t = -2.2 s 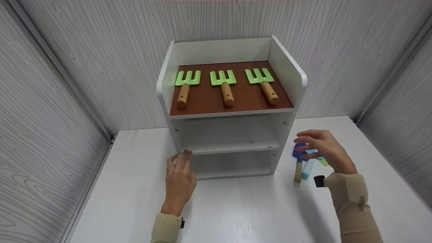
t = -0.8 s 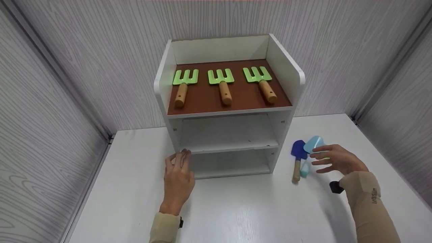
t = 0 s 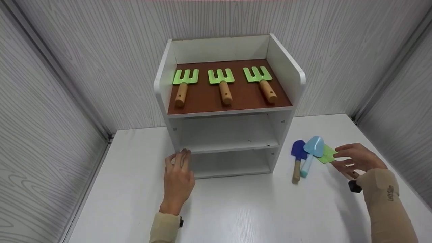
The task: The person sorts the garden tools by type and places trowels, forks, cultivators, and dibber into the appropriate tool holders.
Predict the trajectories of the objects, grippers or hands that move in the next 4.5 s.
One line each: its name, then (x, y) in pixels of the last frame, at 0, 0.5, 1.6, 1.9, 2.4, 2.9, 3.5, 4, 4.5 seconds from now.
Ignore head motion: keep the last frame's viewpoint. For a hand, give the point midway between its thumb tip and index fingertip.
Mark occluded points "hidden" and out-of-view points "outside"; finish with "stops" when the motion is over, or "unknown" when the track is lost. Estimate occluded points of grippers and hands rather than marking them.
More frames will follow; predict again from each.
green trowel with wooden handle: (333, 160) (333, 160) (333, 161) (331, 163) (327, 166) (322, 167) (316, 169) (328, 169) (327, 166)
right hand: (332, 150) (344, 148) (340, 168) (333, 169) (324, 170) (321, 172) (317, 174) (330, 175) (325, 175)

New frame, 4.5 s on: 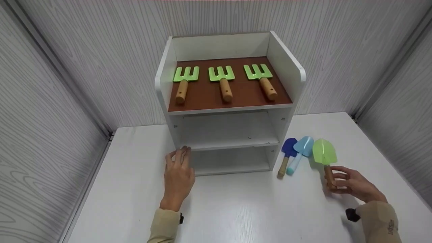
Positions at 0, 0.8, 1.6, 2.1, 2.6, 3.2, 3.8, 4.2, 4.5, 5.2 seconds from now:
green trowel with wooden handle: (327, 163) (316, 160) (307, 164) (302, 167) (294, 170) (278, 165) (263, 161) (255, 160) (248, 156) (232, 152)
right hand: (325, 173) (317, 172) (311, 177) (307, 181) (299, 183) (283, 177) (270, 173) (262, 172) (254, 168) (238, 162)

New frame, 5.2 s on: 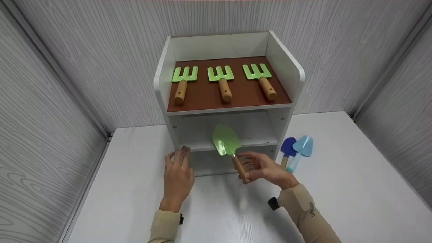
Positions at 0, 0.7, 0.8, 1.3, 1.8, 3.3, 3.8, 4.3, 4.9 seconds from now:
green trowel with wooden handle: (232, 152) (218, 145) (216, 144) (205, 138) (198, 135) (194, 132) stops
right hand: (238, 163) (220, 154) (218, 152) (205, 145) (196, 142) (214, 147) (234, 154) (253, 156) (267, 155)

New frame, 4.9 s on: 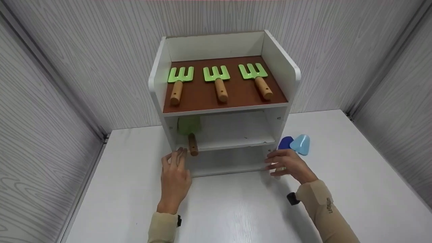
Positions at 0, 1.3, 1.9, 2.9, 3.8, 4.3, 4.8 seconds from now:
dark blue trowel with wooden handle: (284, 150) (284, 150) (284, 150) (283, 155) (285, 156) (285, 158) (284, 159)
right hand: (265, 154) (282, 154) (286, 153) (276, 162) (283, 163) stops

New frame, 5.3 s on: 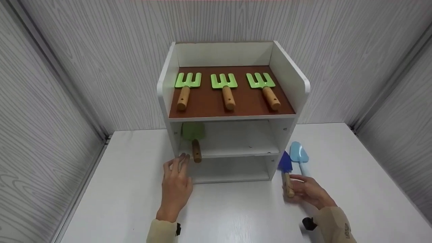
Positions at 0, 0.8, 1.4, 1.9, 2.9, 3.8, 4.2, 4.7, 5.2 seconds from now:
dark blue trowel with wooden handle: (286, 172) (289, 171) (293, 169) (293, 169) (299, 172) (299, 178) (299, 179) (291, 178) (283, 173)
right hand: (285, 176) (288, 178) (293, 177) (293, 178) (301, 183) (302, 189) (301, 192) (296, 190) (289, 186)

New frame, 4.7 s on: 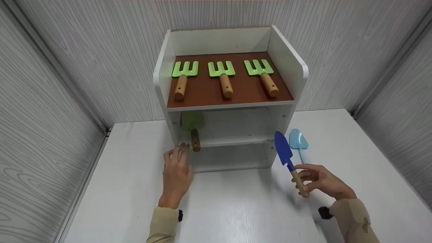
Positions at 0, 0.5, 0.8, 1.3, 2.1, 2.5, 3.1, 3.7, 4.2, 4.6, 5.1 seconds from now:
dark blue trowel with wooden handle: (290, 164) (282, 159) (278, 157) (268, 153) (255, 147) (249, 145) (241, 144) (234, 137) (226, 134) (222, 131) (219, 128)
right hand: (295, 176) (288, 172) (284, 169) (275, 165) (263, 158) (258, 156) (249, 153) (239, 142) (226, 143) (223, 141) (219, 140)

